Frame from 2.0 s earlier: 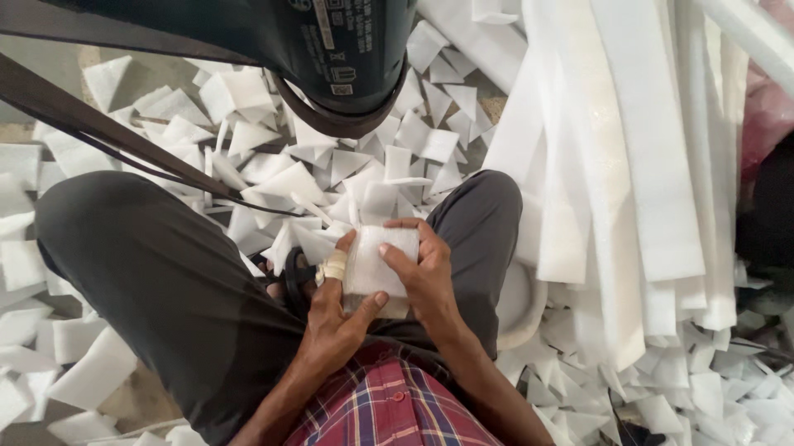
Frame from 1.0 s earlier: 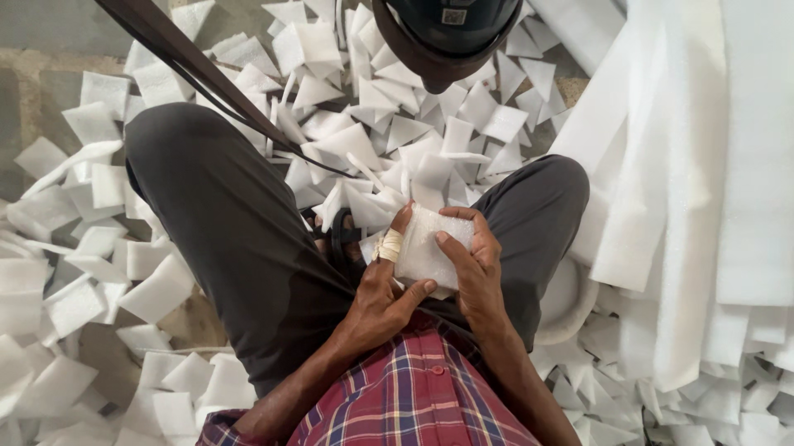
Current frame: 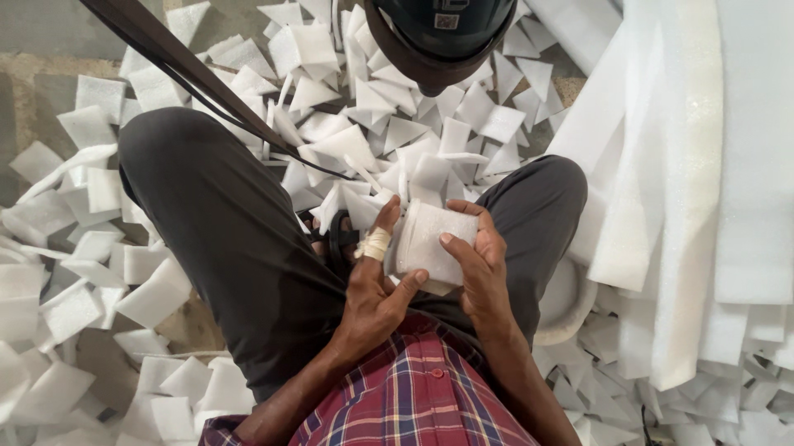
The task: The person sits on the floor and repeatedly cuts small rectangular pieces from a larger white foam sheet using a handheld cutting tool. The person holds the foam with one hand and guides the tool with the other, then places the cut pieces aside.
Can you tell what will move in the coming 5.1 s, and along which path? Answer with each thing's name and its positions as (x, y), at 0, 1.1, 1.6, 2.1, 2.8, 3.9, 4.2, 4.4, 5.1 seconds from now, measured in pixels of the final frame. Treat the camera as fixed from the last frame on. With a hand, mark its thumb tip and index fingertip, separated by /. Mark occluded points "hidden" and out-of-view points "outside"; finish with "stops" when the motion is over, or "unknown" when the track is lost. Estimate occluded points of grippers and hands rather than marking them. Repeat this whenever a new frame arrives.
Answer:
white foam corner piece: (434, 245) (436, 213) (435, 222) (468, 117) (418, 225) (423, 288) (422, 289) (428, 284) hidden
left hand: (421, 275)/(393, 208) (424, 235)/(412, 192) (411, 234)/(402, 215) (430, 158)/(416, 136) (405, 280)/(388, 260) (388, 283)/(395, 256) (377, 268)/(389, 255) (365, 257)/(380, 259) (363, 262)/(373, 261)
right hand: (446, 236)/(451, 206) (442, 193)/(449, 172) (443, 219)/(445, 183) (468, 158)/(460, 152) (437, 260)/(442, 249) (453, 272)/(457, 236) (449, 267)/(448, 233) (452, 260)/(442, 230) (418, 191)/(425, 121)

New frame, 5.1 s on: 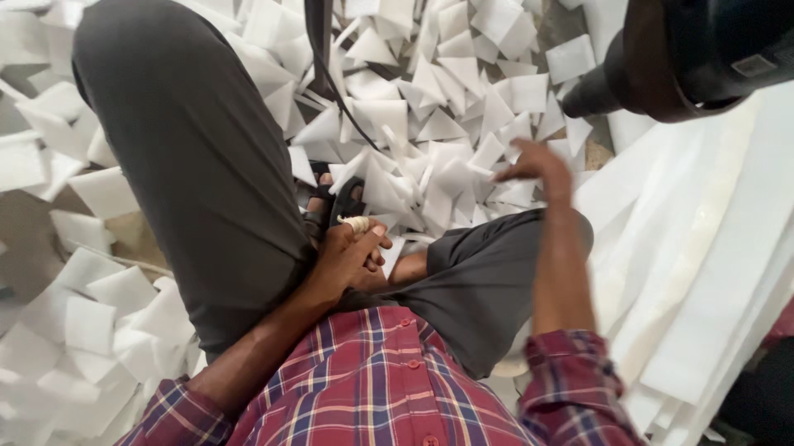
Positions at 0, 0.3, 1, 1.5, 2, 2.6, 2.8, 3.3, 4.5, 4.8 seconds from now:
folded white foam piece: hidden hidden (510, 215) (501, 223) (493, 261) (481, 261) (488, 262) (487, 259) (511, 247) (533, 239)
small flat white foam piece: hidden hidden hidden (424, 200) (424, 245) (455, 247) (456, 241) hidden (477, 236) (497, 226)
left hand: (379, 230)/(386, 233) (373, 226)/(379, 227) (385, 202)/(390, 192) (428, 188)/(436, 191) (415, 206)/(430, 228) (451, 249)/(465, 206) (454, 251)/(461, 203) (462, 261)/(463, 205) (428, 219)/(478, 191) (450, 209)/(495, 175)
right hand: (464, 186)/(492, 123) (454, 163)/(456, 157) (516, 215)/(521, 194) (509, 226)/(532, 193) (496, 273)/(540, 240) (483, 267)/(524, 235) (489, 265)/(526, 235) (485, 264)/(518, 234) (506, 253)/(544, 219) (525, 245)/(567, 209)

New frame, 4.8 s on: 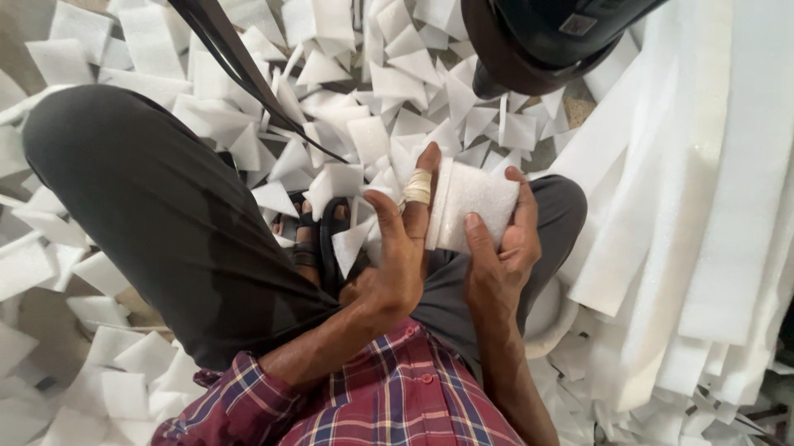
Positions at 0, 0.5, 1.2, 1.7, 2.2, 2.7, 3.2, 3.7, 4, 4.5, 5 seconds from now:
folded white foam piece: (476, 208) (506, 113) (437, 213) (435, 234) (446, 238) (448, 235) (448, 241) (452, 250) stops
small flat white foam piece: (438, 204) (471, 105) hidden hidden (414, 224) (410, 207) (414, 217) (418, 224) (421, 228) (419, 230) (422, 242)
left hand: (369, 200)/(428, 155) (413, 60)/(474, 14) (411, 221)/(401, 167) (384, 233)/(401, 175) (373, 236)/(402, 172) (409, 234)/(414, 181) (411, 245)/(418, 195) (418, 250)/(425, 198) (419, 254)/(420, 208) (419, 254)/(420, 210) (388, 232)/(427, 204)
right hand: (473, 217)/(510, 169) (504, 96)/(537, 54) (428, 221)/(450, 184) (447, 237)/(454, 200) (488, 246)/(480, 213) (460, 269)/(459, 241) (465, 263)/(485, 221) (459, 249)/(468, 221) (457, 247)/(467, 222) (455, 246)/(464, 222) (457, 244)/(460, 220)

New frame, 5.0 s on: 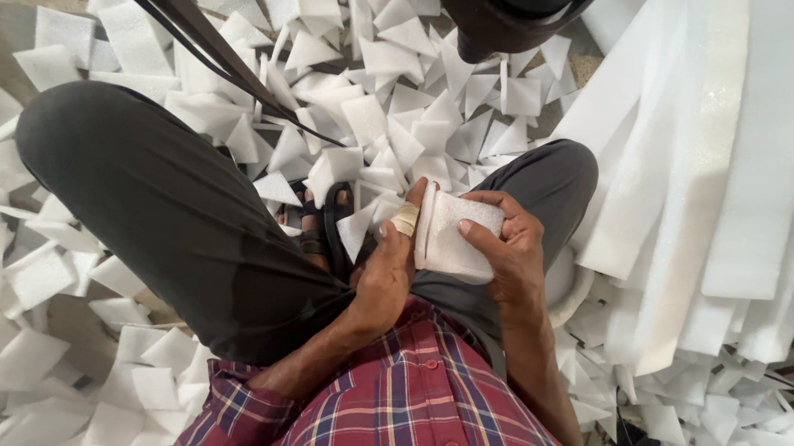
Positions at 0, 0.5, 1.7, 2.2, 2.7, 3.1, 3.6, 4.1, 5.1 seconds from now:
folded white foam piece: (463, 235) (480, 212) (448, 222) (460, 243) (458, 248) (436, 244) (440, 149) (469, 123) (438, 239)
small flat white foam piece: (426, 225) (441, 202) hidden hidden hidden hidden hidden hidden (442, 264)
left hand: (388, 219)/(428, 186) (371, 196)/(431, 160) (398, 213)/(415, 175) (426, 270)/(431, 190) (435, 287)/(432, 192) (402, 244)/(417, 223) (382, 165)/(390, 151) (416, 170)/(404, 121) (349, 261)/(354, 242)
right hand: (463, 225)/(465, 201) (478, 196)/(474, 168) (445, 203)/(448, 182) (494, 229)/(476, 192) (495, 256)/(473, 204) (473, 227)/(469, 205) (487, 134)/(496, 122) (523, 131)/(540, 95) (469, 218)/(460, 201)

